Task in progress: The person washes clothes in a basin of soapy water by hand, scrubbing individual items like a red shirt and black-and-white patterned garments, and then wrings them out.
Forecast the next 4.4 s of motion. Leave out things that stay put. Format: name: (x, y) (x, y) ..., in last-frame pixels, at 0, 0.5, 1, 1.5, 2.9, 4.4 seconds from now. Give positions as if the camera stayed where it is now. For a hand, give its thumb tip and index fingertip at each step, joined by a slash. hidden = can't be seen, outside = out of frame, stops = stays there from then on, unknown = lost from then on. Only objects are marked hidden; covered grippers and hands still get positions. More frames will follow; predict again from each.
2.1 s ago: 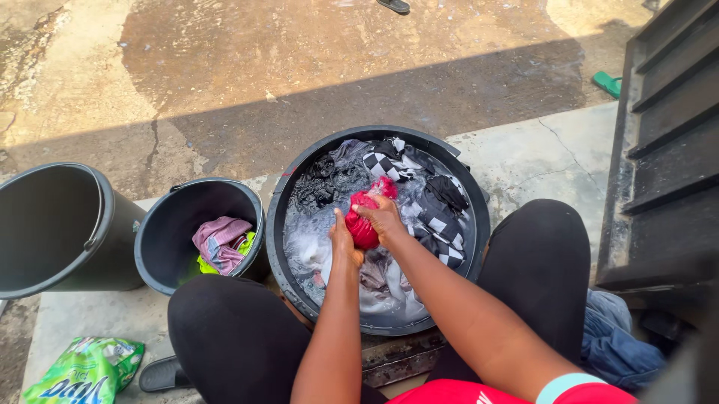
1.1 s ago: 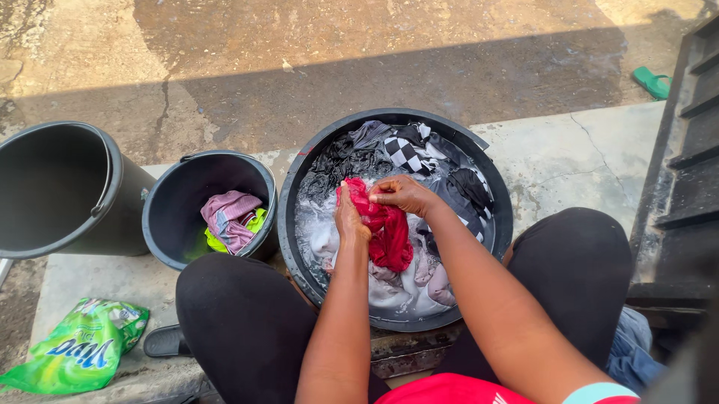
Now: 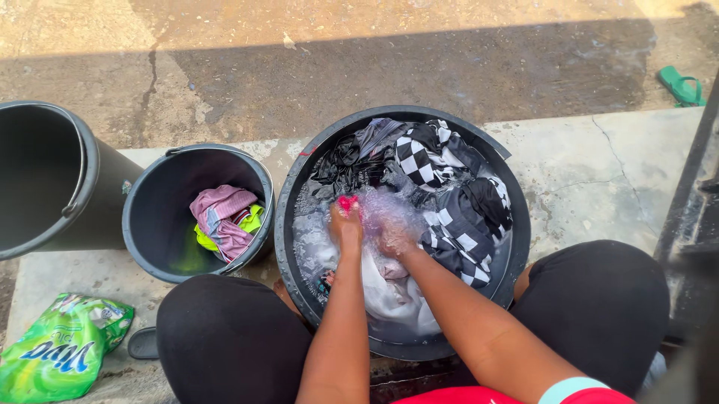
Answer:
red shirt: (365, 213) (372, 162) (386, 210) (381, 224) (409, 226) (406, 222)
left hand: (353, 205)/(336, 199) (335, 152)/(330, 131) (365, 208)/(344, 216) (340, 216)/(385, 206) (371, 221)/(400, 198) (377, 230)/(405, 208)
right hand: (374, 235)/(375, 211) (399, 177)/(398, 165) (408, 191)/(401, 176) (398, 244)/(368, 240) (425, 201)/(386, 190) (443, 190)/(401, 158)

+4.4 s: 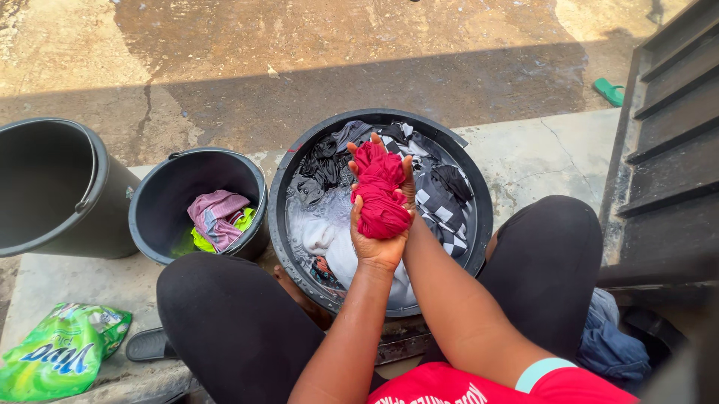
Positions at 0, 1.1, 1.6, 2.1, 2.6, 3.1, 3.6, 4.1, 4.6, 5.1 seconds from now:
red shirt: (379, 191) (348, 201) (374, 213) (399, 136) (340, 174) (347, 173) (382, 109) (375, 169) (401, 182) (397, 163)
left hand: (355, 199)/(377, 182) (381, 219)/(368, 219) (397, 214)/(362, 205) (400, 187)/(364, 111) (248, 126)/(284, 109) (294, 142)/(308, 126) (216, 139)/(226, 113) (216, 146)/(242, 95) (334, 147)/(328, 111) (326, 151)/(324, 131)
right hand: (404, 157)/(369, 138) (349, 209)/(345, 205) (349, 195)/(354, 186) (453, 124)/(397, 124) (421, 188)/(388, 146) (365, 190)/(359, 193) (556, 74)/(513, 55) (548, 82)/(480, 71) (572, 87)/(489, 79) (493, 105)/(453, 107)

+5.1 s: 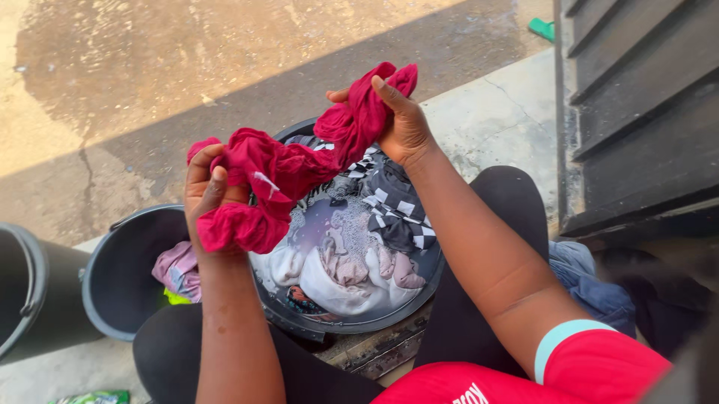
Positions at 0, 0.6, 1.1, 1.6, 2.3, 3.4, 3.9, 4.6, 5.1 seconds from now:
red shirt: (301, 164) (291, 204) (317, 157) (306, 194) (338, 180) (353, 179) (362, 168) (341, 188) (355, 161)
left hand: (219, 171)/(214, 149) (266, 174)/(253, 150) (267, 178)/(252, 168) (269, 153)/(266, 152) (313, 174)/(317, 176) (316, 131)/(322, 135) (322, 115)/(328, 112) (401, 257)/(397, 239) (401, 227)/(398, 226)
right hand: (380, 78)/(347, 87) (289, 173)/(300, 168) (363, 72)/(365, 75) (314, 151)/(318, 145) (330, 159)/(328, 159) (346, 124)/(345, 122) (312, 152)/(310, 149) (335, 129)/(332, 125) (340, 123)/(334, 120)

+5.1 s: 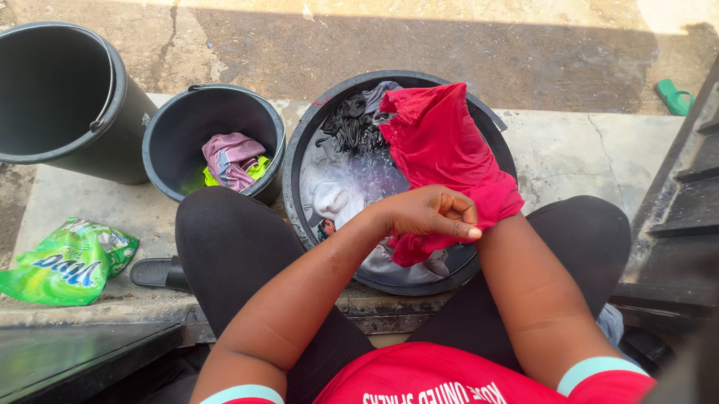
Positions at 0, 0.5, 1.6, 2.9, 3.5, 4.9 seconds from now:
red shirt: (447, 157) (432, 151) (404, 138) (416, 173) (409, 137) (381, 206)
left hand: (476, 239)/(469, 237) (437, 209)/(436, 173) (349, 95)/(356, 103) (420, 152)/(422, 149) (324, 111)/(345, 113) (362, 183)/(340, 170)
right hand: (442, 115)/(437, 111) (439, 119)/(431, 114) (460, 131)/(479, 99) (384, 163)/(381, 159) (476, 95)/(469, 96) (379, 281)/(358, 272)

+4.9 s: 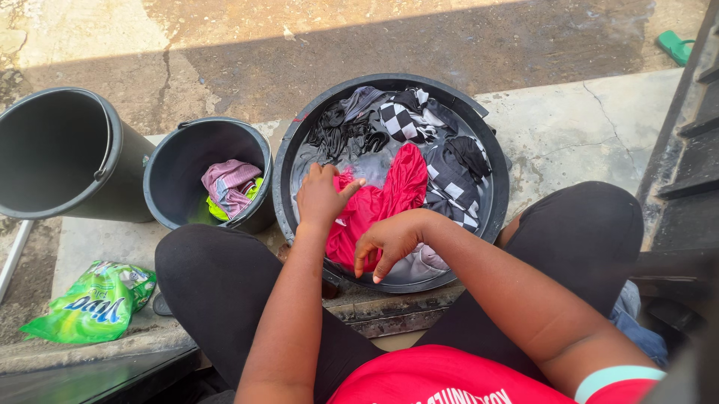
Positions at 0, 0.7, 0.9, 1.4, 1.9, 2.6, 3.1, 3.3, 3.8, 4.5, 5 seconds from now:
red shirt: (376, 208) (369, 206) (363, 199) (366, 202) (378, 207) (378, 198) (436, 140) (386, 129) (365, 153) (368, 169) (370, 177)
left hand: (354, 188)/(331, 178) (337, 152)/(340, 146) (331, 149)/(331, 142) (333, 154)/(339, 159) (367, 159)/(369, 160) (358, 161)/(359, 148) (361, 210)/(354, 203) (283, 138)/(285, 133) (361, 180)/(339, 156) (360, 207)/(359, 210) (362, 209)/(363, 213)
right hand: (379, 284)/(359, 277) (366, 174)/(370, 165) (382, 146)/(378, 148) (386, 151)/(388, 146) (355, 180)/(349, 173) (363, 177)/(344, 173) (599, 26)/(569, 4) (573, 36)/(564, 17) (380, 169)/(392, 152) (377, 195)/(389, 173) (375, 205)/(388, 193)

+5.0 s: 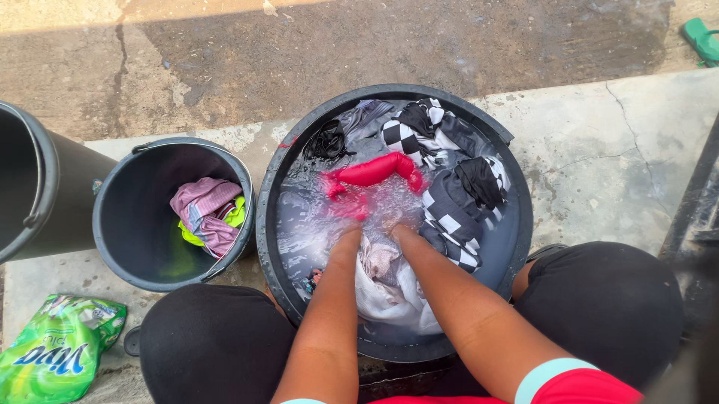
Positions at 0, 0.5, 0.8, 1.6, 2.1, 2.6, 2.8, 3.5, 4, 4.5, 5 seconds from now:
red shirt: (365, 182) (367, 176) (368, 179) (373, 210) (357, 235) (384, 194) (369, 186) (387, 206) (371, 201) (363, 212) (371, 210)
left hand: (356, 217)/(357, 220) (358, 228)/(360, 232) (358, 204)/(364, 206) (354, 187)/(361, 187) (334, 180)/(351, 184) (319, 173)/(310, 153) (301, 185)/(293, 170) (329, 190)/(324, 193) (310, 178)/(314, 176) (312, 185)/(317, 183) (288, 176)/(278, 168)
right hand: (372, 215)/(385, 200) (374, 218)/(386, 209) (377, 210)/(387, 206) (360, 207)/(376, 202) (354, 247)/(354, 226) (417, 180)/(438, 172) (461, 175)/(484, 159) (400, 182)/(409, 180) (431, 188)/(441, 191) (372, 218)/(382, 212) (488, 147)/(489, 151)

